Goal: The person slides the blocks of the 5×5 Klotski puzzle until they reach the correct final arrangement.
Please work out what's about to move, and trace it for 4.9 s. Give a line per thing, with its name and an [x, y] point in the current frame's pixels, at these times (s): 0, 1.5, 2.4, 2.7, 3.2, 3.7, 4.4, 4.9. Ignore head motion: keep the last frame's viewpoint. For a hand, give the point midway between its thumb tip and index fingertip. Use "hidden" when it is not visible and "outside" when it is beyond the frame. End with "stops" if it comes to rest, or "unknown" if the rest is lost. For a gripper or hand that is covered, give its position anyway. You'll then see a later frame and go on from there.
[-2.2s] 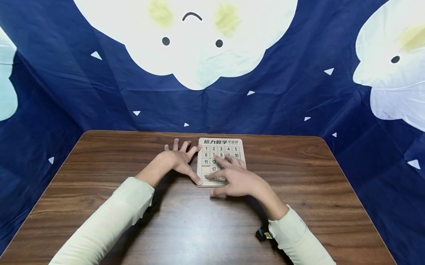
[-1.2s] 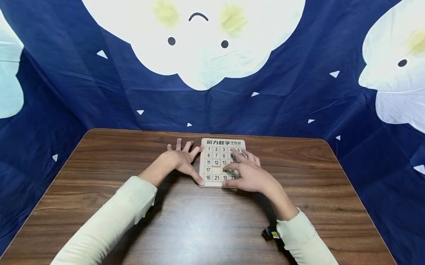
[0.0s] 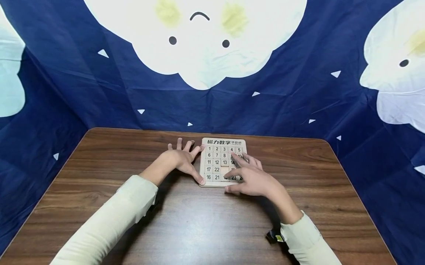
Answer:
wooden number tile 19: [226, 177] [232, 170] [233, 169] hidden hidden hidden hidden hidden
right hand: [220, 183] [222, 178] [214, 185] [214, 188] [203, 179] [210, 178] [207, 189] [207, 189]

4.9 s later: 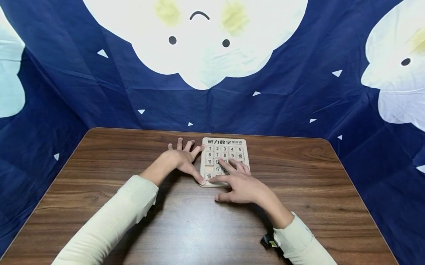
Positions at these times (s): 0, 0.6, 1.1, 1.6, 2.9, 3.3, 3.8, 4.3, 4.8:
wooden number tile 19: hidden hidden [234, 169] [225, 169] [225, 169] [226, 177] stops
wooden number tile 23: [226, 177] [226, 177] [226, 177] [226, 177] [235, 178] stops
right hand: [207, 189] [216, 177] [225, 177] [227, 183] [229, 184] [221, 183] [228, 180] [226, 179] [223, 180]

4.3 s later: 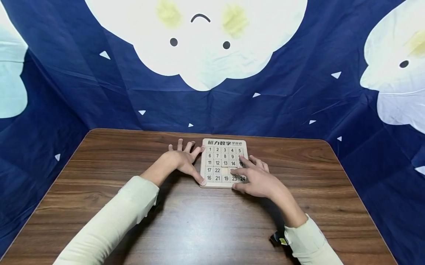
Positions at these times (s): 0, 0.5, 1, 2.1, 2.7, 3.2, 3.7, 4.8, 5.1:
wooden number tile 16: [209, 178] [209, 178] [209, 178] [209, 178] [209, 178] [210, 177] [210, 169] stops
wooden number tile 17: [209, 170] [209, 170] [209, 170] [209, 170] [210, 171] [218, 170] stops
right hand: [227, 180] [223, 180] [227, 179] [216, 181] [207, 179] [207, 184] [213, 186] [223, 176] [225, 176]

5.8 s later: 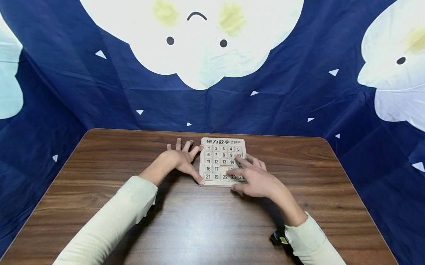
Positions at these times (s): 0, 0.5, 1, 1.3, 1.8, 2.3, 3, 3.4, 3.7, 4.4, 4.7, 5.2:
wooden number tile 16: [209, 169] [209, 169] [209, 169] [209, 169] [209, 169] [209, 170] [211, 177] stops
wooden number tile 18: [232, 168] [232, 168] [232, 168] [232, 168] [232, 168] hidden hidden [220, 173] [224, 173] stops
wooden number tile 19: [216, 177] [216, 177] [216, 177] [216, 177] [216, 177] [216, 177] [216, 177] [223, 176] [226, 176] [225, 169] stops
right hand: [225, 181] [226, 180] [222, 182] [224, 182] [213, 182] [211, 177] [211, 175] [216, 173] [225, 177] [227, 183] [232, 174] [231, 180]

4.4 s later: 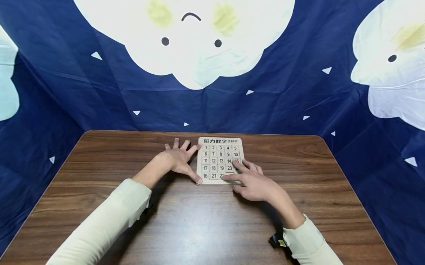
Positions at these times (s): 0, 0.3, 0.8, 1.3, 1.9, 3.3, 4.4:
wooden number tile 23: [230, 168] [230, 169] [230, 175] [230, 176] hidden hidden [229, 177]
right hand: [224, 182] [229, 172] [228, 179] [226, 171] [211, 170] [212, 180] [224, 183]

